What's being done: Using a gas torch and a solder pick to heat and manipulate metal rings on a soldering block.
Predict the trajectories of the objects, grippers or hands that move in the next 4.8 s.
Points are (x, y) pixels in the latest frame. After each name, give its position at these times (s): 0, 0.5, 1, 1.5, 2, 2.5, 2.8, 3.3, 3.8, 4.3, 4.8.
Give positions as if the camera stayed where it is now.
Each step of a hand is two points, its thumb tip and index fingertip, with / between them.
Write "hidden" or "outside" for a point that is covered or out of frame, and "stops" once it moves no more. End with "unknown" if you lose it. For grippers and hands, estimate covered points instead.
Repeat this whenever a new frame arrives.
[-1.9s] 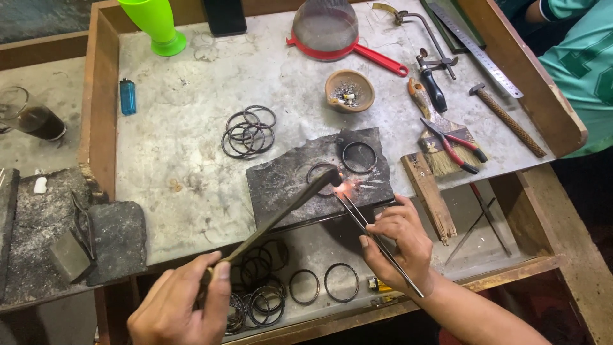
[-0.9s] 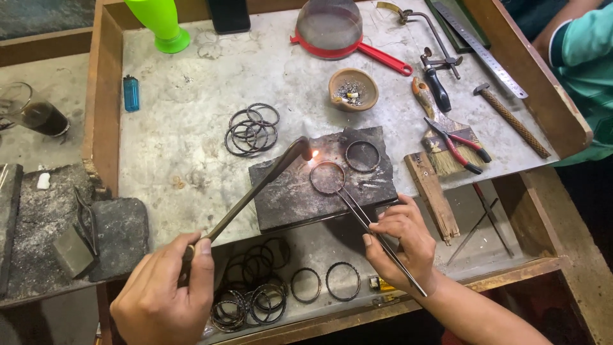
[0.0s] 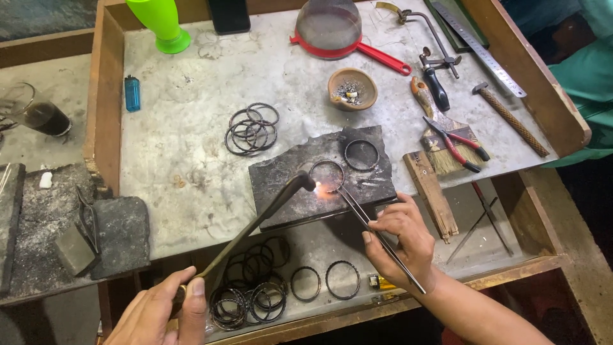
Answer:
gas torch: (239, 238) (250, 240) (210, 230) (183, 243) (236, 243) (238, 241) (249, 240) (233, 216) (258, 199) (265, 221) (274, 209)
left hand: (198, 283)/(195, 267) (205, 291)/(203, 269) (167, 286)/(163, 272) (134, 309)/(134, 294) (182, 299)/(180, 281) (189, 297)/(185, 273) (204, 285)/(200, 269) (189, 252)/(191, 249) (223, 230)/(222, 226) (221, 254)/(218, 246) (236, 237)/(232, 232)

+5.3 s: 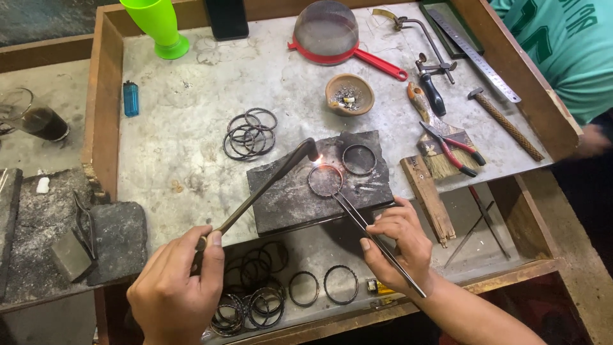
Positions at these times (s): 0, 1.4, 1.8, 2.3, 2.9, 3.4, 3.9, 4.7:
gas torch: (247, 204) (232, 238) (263, 242) (230, 225) (263, 221) (156, 200) (150, 211) (231, 235)
long metal tweezers: (379, 243) (397, 238) (398, 240) (398, 242) (399, 240) (382, 203) (353, 246) (401, 214)
dark metal ring: (325, 181) (325, 181) (325, 181) (325, 181) (325, 181) (322, 180) (314, 181) (309, 188)
left hand: (213, 233)/(211, 231) (189, 286)/(187, 274) (221, 281)/(217, 273) (190, 263)/(191, 263) (221, 261)/(220, 252) (135, 270)/(139, 263) (125, 273)/(132, 264) (189, 286)/(190, 271)
right hand: (365, 240)/(370, 234) (385, 231)/(389, 227) (387, 232)/(390, 226) (387, 234)/(389, 228) (384, 232)/(389, 226) (360, 199)/(361, 189) (334, 240)/(336, 231) (381, 208)/(382, 199)

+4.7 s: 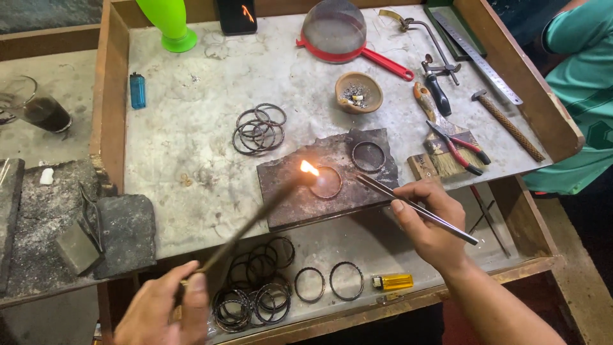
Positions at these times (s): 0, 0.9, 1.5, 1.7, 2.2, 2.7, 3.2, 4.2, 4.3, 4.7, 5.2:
gas torch: (244, 228) (144, 219) (161, 213) (156, 212) (159, 198) (232, 212) (264, 226) (242, 191) (242, 191) (256, 189) (259, 192)
long metal tweezers: (417, 208) (407, 194) (423, 196) (418, 200) (421, 160) (444, 164) (418, 187) (393, 228) (390, 229) (378, 229) (372, 231)
dark metal ring: (325, 182) (323, 177) (362, 182) (328, 179) hidden hidden hidden hidden hidden hidden hidden
dark metal ring: (369, 156) (369, 156) (369, 156) (369, 156) (369, 156) (371, 154) (331, 168) (325, 168) stops
left hand: (205, 277)/(202, 264) (130, 295)/(120, 277) (134, 275)/(131, 272) (141, 279)/(128, 270) (127, 283)/(128, 264) (193, 261)/(186, 256) (218, 275)/(211, 257) (203, 232)/(199, 231) (205, 227)/(203, 227) (222, 219)/(220, 220) (226, 224)/(221, 224)
right hand: (397, 202)/(397, 194) (389, 191)/(388, 182) (418, 196)/(416, 190) (396, 194)/(397, 186) (401, 157)/(401, 150) (422, 161)/(423, 157) (390, 182)/(389, 172) (375, 228)/(381, 219) (372, 229)/(378, 220) (362, 230)/(368, 218) (361, 231)/(364, 225)

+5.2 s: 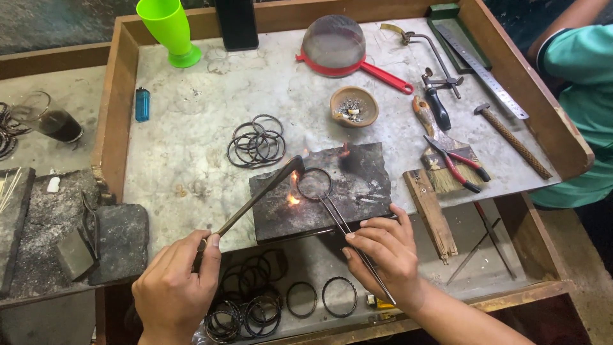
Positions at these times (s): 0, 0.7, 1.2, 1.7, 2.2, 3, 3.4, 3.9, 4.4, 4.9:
gas torch: (247, 206) (256, 228) (242, 230) (248, 206) (234, 236) (236, 231) (243, 223) (262, 227) (233, 209) (245, 240)
long metal tweezers: (357, 249) (357, 248) (375, 248) (385, 243) (385, 250) (363, 237) (362, 246) (379, 256) (373, 255) (371, 248)
left hand: (212, 238)/(208, 237) (207, 265)/(205, 259) (200, 282)/(195, 261) (212, 242)/(209, 238) (186, 288)/(187, 272) (197, 278)/(193, 264) (203, 260)/(199, 253) (223, 257)/(219, 253) (192, 252)/(188, 245) (196, 280)/(195, 272)
right hand: (346, 249)/(349, 242) (346, 250)/(349, 242) (360, 248)/(364, 239) (376, 241)/(379, 237) (371, 247)/(374, 243) (350, 239)/(356, 230) (349, 246)/(353, 240) (369, 252)/(370, 250) (363, 251)/(365, 248) (363, 249)/(365, 246)

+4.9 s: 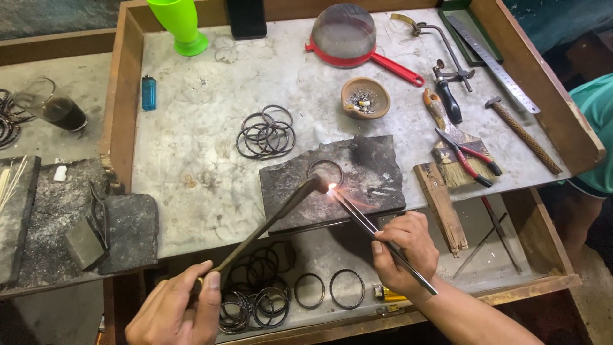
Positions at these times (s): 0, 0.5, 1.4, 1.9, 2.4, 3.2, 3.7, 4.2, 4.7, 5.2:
gas torch: (259, 232) (237, 231) (236, 224) (247, 202) (269, 218) (276, 208) (255, 194) (241, 217) (250, 230) (250, 232)
long metal tweezers: (385, 241) (387, 245) (388, 246) (391, 246) (399, 240) (406, 240) (402, 239) (402, 239) (401, 239) (393, 237)
left hand: (211, 271)/(210, 263) (192, 277)/(190, 264) (192, 267)/(192, 262) (213, 237)/(209, 232) (226, 249)/(224, 244) (235, 241)/(231, 236) (220, 228)/(217, 223) (199, 254)/(198, 252) (204, 273)/(203, 263) (208, 276)/(203, 265)
right hand: (377, 242)/(379, 239) (378, 243)/(380, 240) (379, 242)/(381, 240) (381, 241)/(382, 239) (394, 236)/(395, 234) (399, 235)/(399, 233) (396, 234)/(396, 233) (394, 235)/(395, 233) (394, 236)/(401, 231) (386, 236)/(392, 231)

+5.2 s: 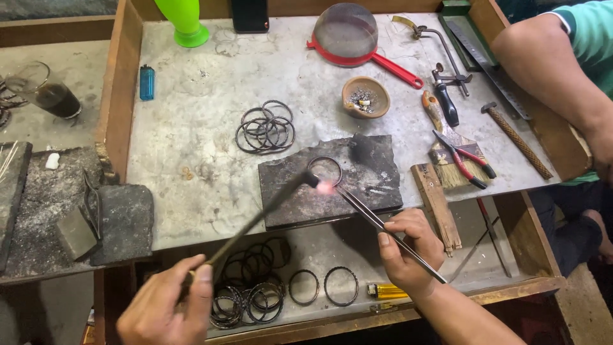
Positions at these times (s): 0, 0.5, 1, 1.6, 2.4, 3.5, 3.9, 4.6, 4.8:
gas torch: (249, 225) (234, 217) (234, 197) (264, 194) (242, 224) (197, 217) (243, 216) (252, 222) (233, 220)
long metal tweezers: (391, 235) (397, 236) (398, 233) (406, 235) (405, 230) (389, 201) (414, 214) (418, 229) (418, 228)
dark metal ring: (324, 172) (324, 172) (324, 172) (324, 172) (324, 172) (324, 180) (343, 180) stops
left hand: (206, 268)/(201, 257) (186, 259)/(188, 253) (195, 235)/(193, 231) (231, 223)/(225, 218) (192, 261)/(192, 253) (157, 270)/(155, 257) (190, 262)/(190, 250) (207, 263)/(204, 251) (187, 272)/(186, 256)
right hand: (384, 234)/(390, 229) (390, 233)/(394, 229) (392, 233)/(396, 230) (401, 233)/(405, 229) (402, 229)/(406, 226) (382, 202)/(382, 197) (408, 213)/(412, 206) (407, 225)/(413, 221) (408, 224)/(413, 220)

